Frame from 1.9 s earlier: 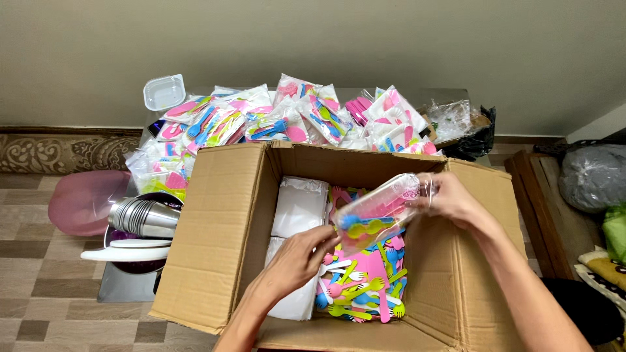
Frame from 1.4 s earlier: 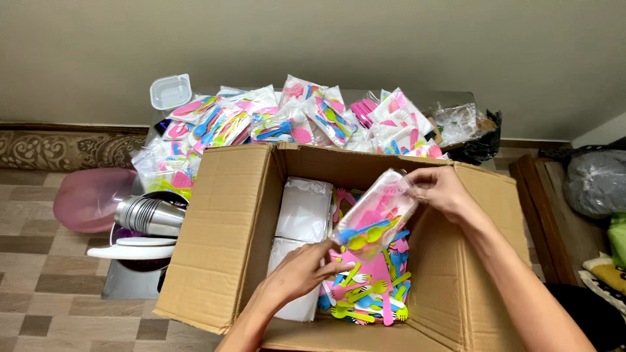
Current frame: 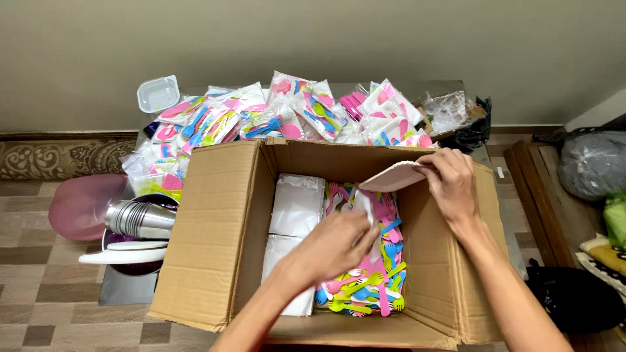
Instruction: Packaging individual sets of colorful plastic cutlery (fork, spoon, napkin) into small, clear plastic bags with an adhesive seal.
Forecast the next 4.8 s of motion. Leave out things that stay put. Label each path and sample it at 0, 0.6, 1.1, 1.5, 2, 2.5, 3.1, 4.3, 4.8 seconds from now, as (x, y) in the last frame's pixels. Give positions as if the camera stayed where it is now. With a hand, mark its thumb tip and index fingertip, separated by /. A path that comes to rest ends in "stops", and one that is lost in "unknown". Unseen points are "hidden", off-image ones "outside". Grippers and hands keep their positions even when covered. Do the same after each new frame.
clear plastic bag with white napkin: (367, 213) (362, 214) (370, 209) (372, 218) (394, 269) (386, 286) (382, 289) (359, 210) (309, 191)
white rectangular paper plate: (393, 177) (401, 175) (401, 176) (397, 176) (382, 169) (289, 188) (274, 199) (294, 227) (294, 227)
left hand: (377, 233)/(372, 247) (367, 217)/(365, 234) (357, 214)/(353, 229) (359, 219)/(355, 231) (399, 278)/(370, 283) (381, 286)/(373, 292) (376, 280)/(361, 283) (345, 210)/(347, 223) (285, 165)/(290, 164)
right hand: (418, 168)/(419, 165) (414, 170)/(416, 168) (413, 170)/(416, 167) (414, 171)/(415, 168) (413, 164)/(412, 156) (317, 167)/(317, 160) (298, 189)/(296, 177) (382, 166)/(366, 168) (342, 210)/(329, 213)

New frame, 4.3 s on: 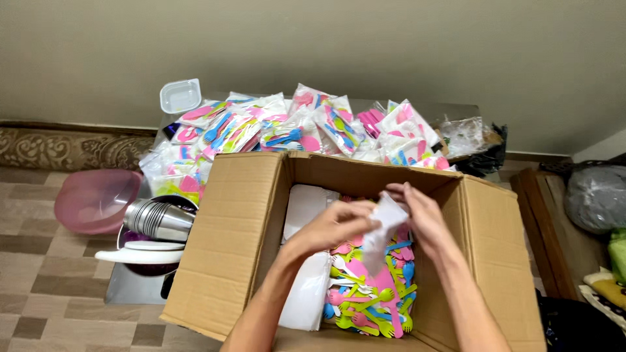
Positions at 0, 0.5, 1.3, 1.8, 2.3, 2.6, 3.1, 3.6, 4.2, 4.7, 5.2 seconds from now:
clear plastic bag with white napkin: (383, 227) (333, 204) (336, 204) (333, 199) (335, 189) (342, 192) (348, 191) (328, 185) (380, 213) (376, 214) (372, 229)
left hand: (376, 226)/(377, 240) (314, 177)/(320, 176) (312, 174)/(314, 175) (305, 171)/(314, 167) (299, 164)/(307, 160) (309, 168)/(315, 164) (314, 171)/(319, 170) (298, 167)/(302, 163) (337, 189)/(344, 196) (335, 177)/(342, 174) (362, 197)/(357, 180)
right hand: (407, 184)/(389, 185) (362, 225)/(348, 226) (385, 209)/(380, 230) (359, 231)/(355, 224) (384, 213)/(377, 209) (379, 218)/(378, 212) (390, 210)/(382, 210) (380, 216)/(379, 216) (393, 208)/(397, 192) (400, 202)/(403, 206) (381, 213)/(387, 214)

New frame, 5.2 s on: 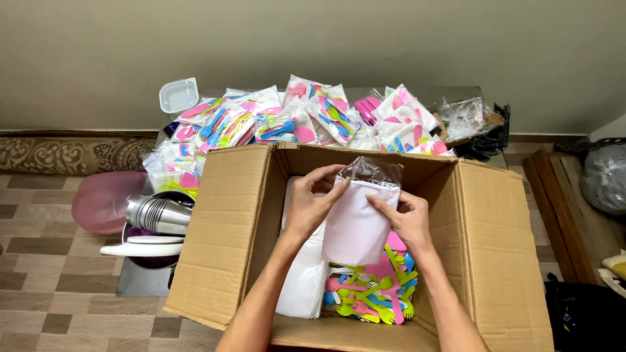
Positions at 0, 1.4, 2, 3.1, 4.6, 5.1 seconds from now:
clear plastic bag with white napkin: (360, 215) (344, 244) (337, 229) (350, 208) (344, 199) (343, 200)
left hand: (348, 184)/(342, 166) (353, 217)/(360, 196) (348, 208)/(354, 200) (339, 190)/(339, 181) (337, 177)/(338, 177) (334, 176)/(323, 169)
right hand: (370, 199)/(377, 200) (364, 200)/(362, 200) (402, 182)/(391, 180) (387, 191)/(388, 185) (380, 188)/(379, 186) (380, 193)/(388, 184)

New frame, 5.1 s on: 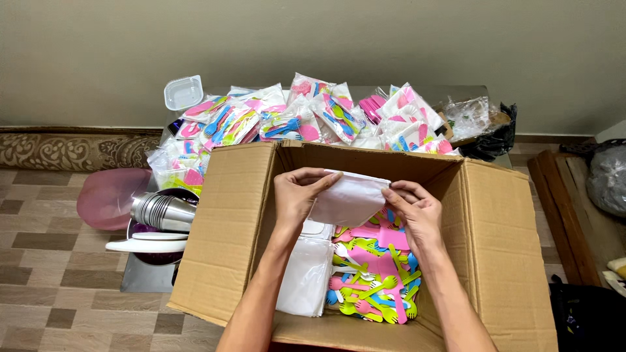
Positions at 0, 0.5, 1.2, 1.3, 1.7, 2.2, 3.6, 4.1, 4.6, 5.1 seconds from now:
clear plastic bag with white napkin: (349, 198) (353, 198) (328, 212) (323, 218) (312, 206) (301, 190) stops
clear plastic bag with white napkin: (337, 116) (337, 116) (337, 116) (337, 116) (337, 116) (337, 116) (373, 197) (352, 203) (351, 216) (351, 218)
left hand: (339, 174)/(328, 167) (337, 174)/(334, 165) (318, 158)/(317, 148) (307, 152)/(305, 142) (288, 147)/(289, 138) (292, 151)/(297, 145) (360, 183)/(359, 169) (355, 186)/(349, 175) (360, 203)/(353, 186) (358, 205)/(353, 188)
right hand: (385, 191)/(393, 183) (384, 190)/(392, 179) (352, 214)/(354, 210) (346, 216)/(351, 215) (326, 202)/(333, 197) (338, 182)/(330, 173) (376, 188)/(375, 183) (390, 186)/(393, 175) (396, 178)/(394, 181) (408, 170)/(397, 178)

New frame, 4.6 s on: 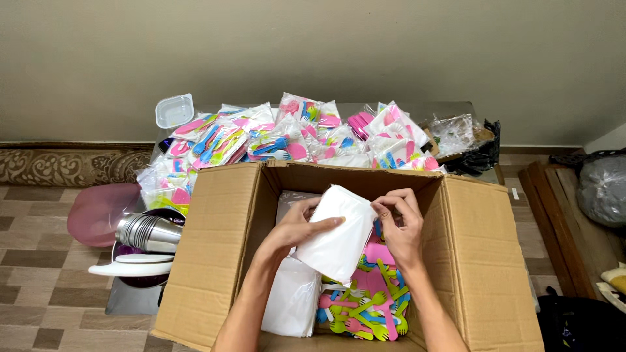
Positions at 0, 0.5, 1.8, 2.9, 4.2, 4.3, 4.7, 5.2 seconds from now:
clear plastic bag with white napkin: (336, 234) (336, 236) (340, 236) (335, 254) (340, 206) stops
left hand: (341, 223)/(336, 206) (338, 226)/(334, 208) (341, 235)/(340, 213) (337, 250)/(340, 227) (342, 215)/(354, 203) (343, 215)/(356, 204) (345, 218)/(359, 207) (346, 220)/(361, 210)
right hand: (376, 199)/(375, 202) (388, 191)/(378, 198) (387, 201)/(390, 197) (366, 212)/(364, 212) (379, 201)/(375, 201) (379, 203)/(377, 200) (378, 206)/(376, 204) (384, 206)/(382, 206)

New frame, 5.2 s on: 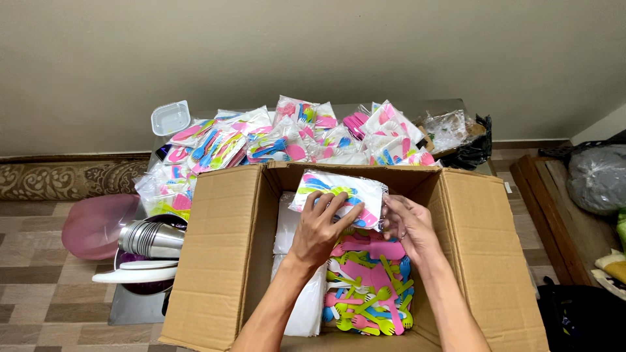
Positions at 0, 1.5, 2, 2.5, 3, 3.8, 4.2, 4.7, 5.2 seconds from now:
clear plastic bag with white napkin: (339, 199) (347, 198) (349, 201) (336, 194) (327, 188) (345, 210) (346, 212) (346, 201) (316, 178)
white rectangular paper plate: hidden (354, 198) (357, 201) (365, 198) (394, 193) (431, 198) (429, 196) (429, 197) (365, 235)
bunch of colorful plastic cutlery: (339, 197) (338, 198) (341, 202) (351, 201) (358, 202) hidden hidden hidden hidden
left hand: (350, 214)/(365, 203) (310, 181)/(325, 183) (313, 181)/(326, 189) (291, 176)/(307, 181) (279, 179)/(293, 183) (330, 214)/(338, 205) (339, 206)/(345, 212) (324, 190)/(332, 183) (276, 167)/(294, 158)
right hand: (385, 200)/(384, 201) (383, 205)/(388, 200) (376, 207)/(383, 202) (391, 201)/(397, 200) (430, 184)/(435, 186) (471, 189)/(472, 185) (472, 188)/(473, 184) (471, 187)/(471, 183) (382, 204)/(385, 195)

